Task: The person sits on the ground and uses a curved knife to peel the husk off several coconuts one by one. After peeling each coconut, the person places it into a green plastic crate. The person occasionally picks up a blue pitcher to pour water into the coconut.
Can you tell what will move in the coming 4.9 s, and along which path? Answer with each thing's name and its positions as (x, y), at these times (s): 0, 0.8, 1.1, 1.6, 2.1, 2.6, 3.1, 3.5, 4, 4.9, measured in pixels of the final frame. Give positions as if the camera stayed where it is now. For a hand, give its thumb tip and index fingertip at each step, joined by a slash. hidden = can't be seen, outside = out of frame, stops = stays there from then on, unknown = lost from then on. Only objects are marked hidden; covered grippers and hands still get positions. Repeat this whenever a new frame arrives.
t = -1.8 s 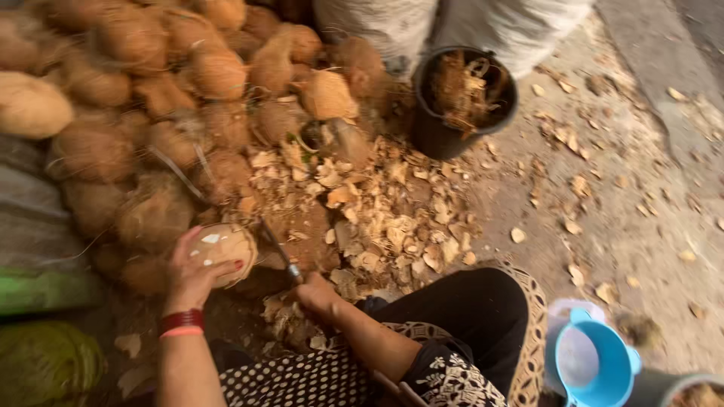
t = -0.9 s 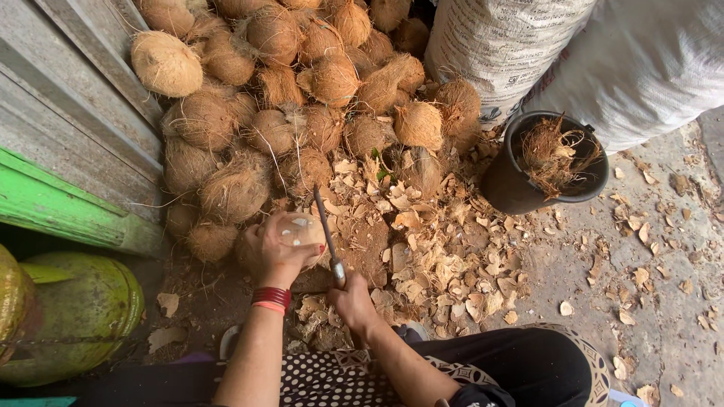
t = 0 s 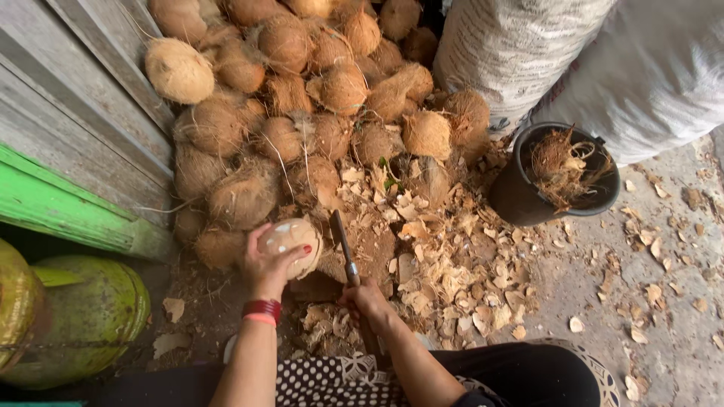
partly shelled coconut: (292, 246) (292, 252) (306, 244) (306, 238) (288, 244) (305, 236) (303, 238) (298, 232) (303, 233) (313, 234)
cleaver-like knife with wooden handle: (350, 266) (356, 262) (342, 253) (348, 251) (359, 258) (335, 252) (354, 242) (340, 251) (342, 248) (346, 250)
left hand: (308, 250)/(271, 226) (311, 273)/(277, 228) (326, 266)/(281, 229) (325, 257)/(280, 216) (296, 241)/(260, 231) (331, 259)/(289, 203) (325, 259)/(285, 205) (317, 263)/(290, 207) (324, 263)/(294, 210) (332, 263)/(303, 210)
right hand: (342, 295)/(346, 297) (345, 296)/(346, 295) (341, 298)/(343, 290) (346, 297)/(353, 291) (351, 285)/(353, 285) (344, 295)/(342, 287) (355, 284)/(358, 276) (346, 292)/(350, 283) (344, 290)/(346, 286) (351, 293)/(350, 286)

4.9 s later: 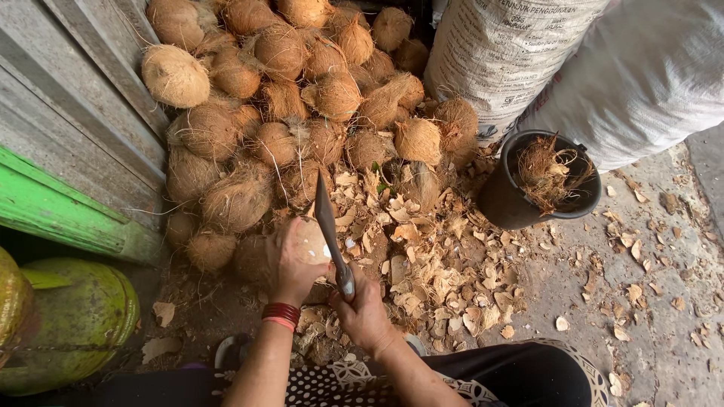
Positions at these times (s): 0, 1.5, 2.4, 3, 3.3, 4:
cleaver-like knife with wooden handle: (338, 260) (343, 269) (362, 268) (345, 273) (339, 266) (343, 256)
left hand: (325, 273)/(296, 221) (321, 259)/(282, 223) (329, 270)/(313, 218) (328, 277)/(318, 223) (322, 258)/(306, 225) (312, 278)/(301, 231)

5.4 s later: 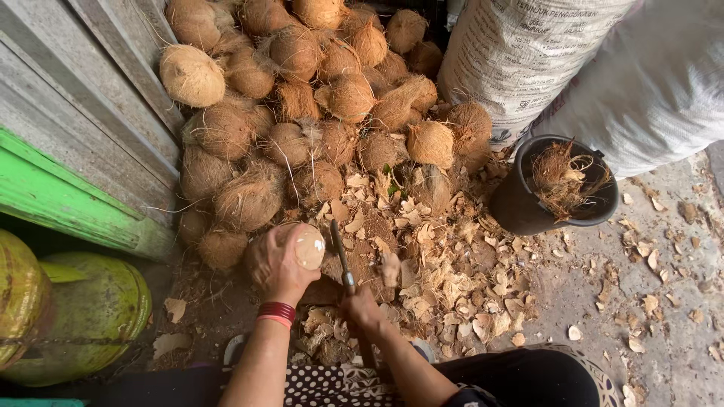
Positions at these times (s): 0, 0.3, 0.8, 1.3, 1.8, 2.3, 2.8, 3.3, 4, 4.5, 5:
cleaver-like knife with wooden handle: (346, 274) (341, 259) (354, 275) (356, 274) (351, 276) (342, 272) (343, 259) (346, 259) (364, 250) (355, 271) (355, 268)
left hand: (316, 279)/(300, 227) (314, 291)/(306, 239) (315, 280)/(298, 228) (323, 266)/(289, 224) (320, 268)/(288, 226) (328, 274)/(297, 228) (316, 270)/(298, 230) (324, 269)/(308, 230) (326, 268)/(307, 228) (304, 287)/(294, 229) (319, 260)/(283, 218)
right hand: (342, 302)/(338, 300) (345, 304)/(345, 295) (347, 305)/(350, 303) (342, 310)/(346, 303) (340, 308)/(341, 307) (344, 305)/(346, 298) (343, 300)/(344, 293) (344, 304)/(349, 298) (353, 294)/(360, 289) (348, 307)/(350, 305) (346, 302)/(342, 302)

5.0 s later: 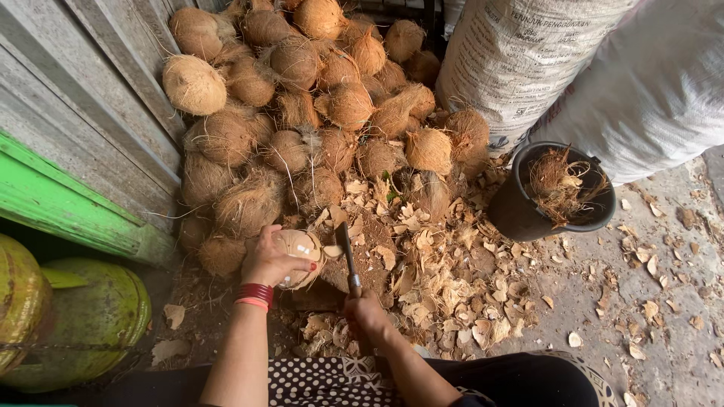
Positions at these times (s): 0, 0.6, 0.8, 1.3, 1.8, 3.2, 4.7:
partly shelled coconut: (295, 258) (296, 258) (307, 256) (295, 253) (285, 263) (270, 268) (299, 256)
cleaver-like knife with wooden handle: (352, 275) (334, 279) (315, 280) (348, 260) (340, 276) (351, 273) (352, 277)
left hand: (316, 267)/(281, 225) (312, 280)/(288, 226) (315, 269)/(288, 222) (315, 271)/(285, 228) (302, 281)/(277, 239) (289, 270)/(244, 243) (317, 282)/(295, 236)
right hand: (343, 310)/(339, 309) (340, 314)/(337, 308) (335, 323)/(330, 315) (341, 305)/(349, 302) (332, 314)/(346, 309) (349, 299)/(350, 302) (347, 307)/(349, 308)

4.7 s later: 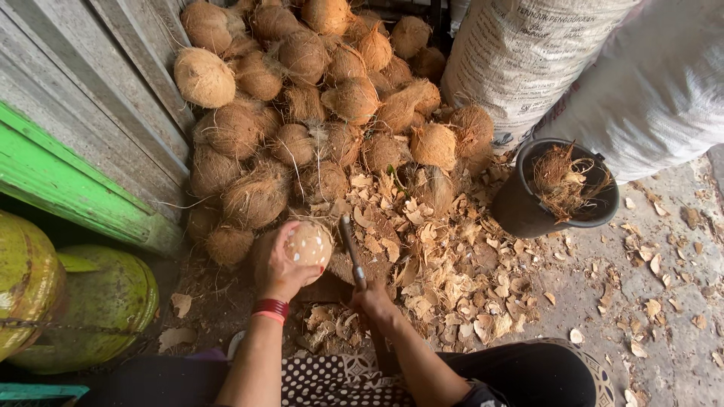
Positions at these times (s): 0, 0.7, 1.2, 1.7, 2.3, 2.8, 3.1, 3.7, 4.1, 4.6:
partly shelled coconut: (304, 246) (303, 245) (313, 251) (309, 250) (321, 247) (312, 250) (315, 248) (312, 248) stops
cleaver-like knife with wooden handle: (356, 269) (337, 270) (335, 270) (338, 262) (325, 265) (342, 266) (370, 267) (340, 267) (365, 272) (338, 269)

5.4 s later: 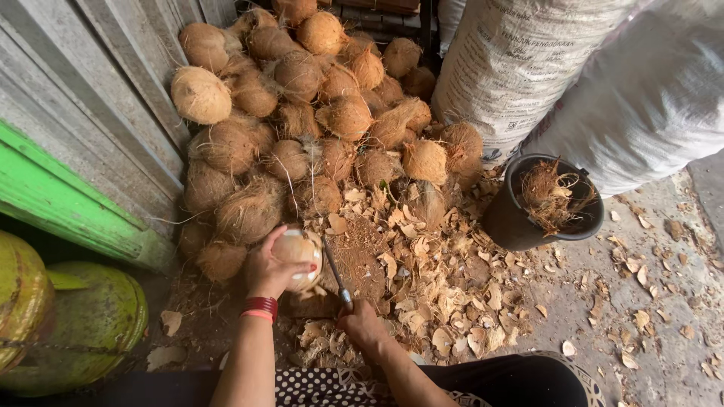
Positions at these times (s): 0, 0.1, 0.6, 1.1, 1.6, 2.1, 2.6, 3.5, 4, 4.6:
cleaver-like knife with wooden handle: (340, 286) (333, 279) (348, 264) (353, 260) (332, 269) (336, 277) (318, 280) (344, 264) (339, 267) (322, 264)
right hand: (340, 316)/(337, 316) (339, 309)/(335, 309) (345, 299)/(346, 297) (350, 294)/(353, 293) (340, 309)/(336, 302) (331, 308)/(332, 308) (322, 313)/(318, 310) (338, 307)/(343, 303) (341, 307)/(340, 302) (327, 301)/(327, 301)

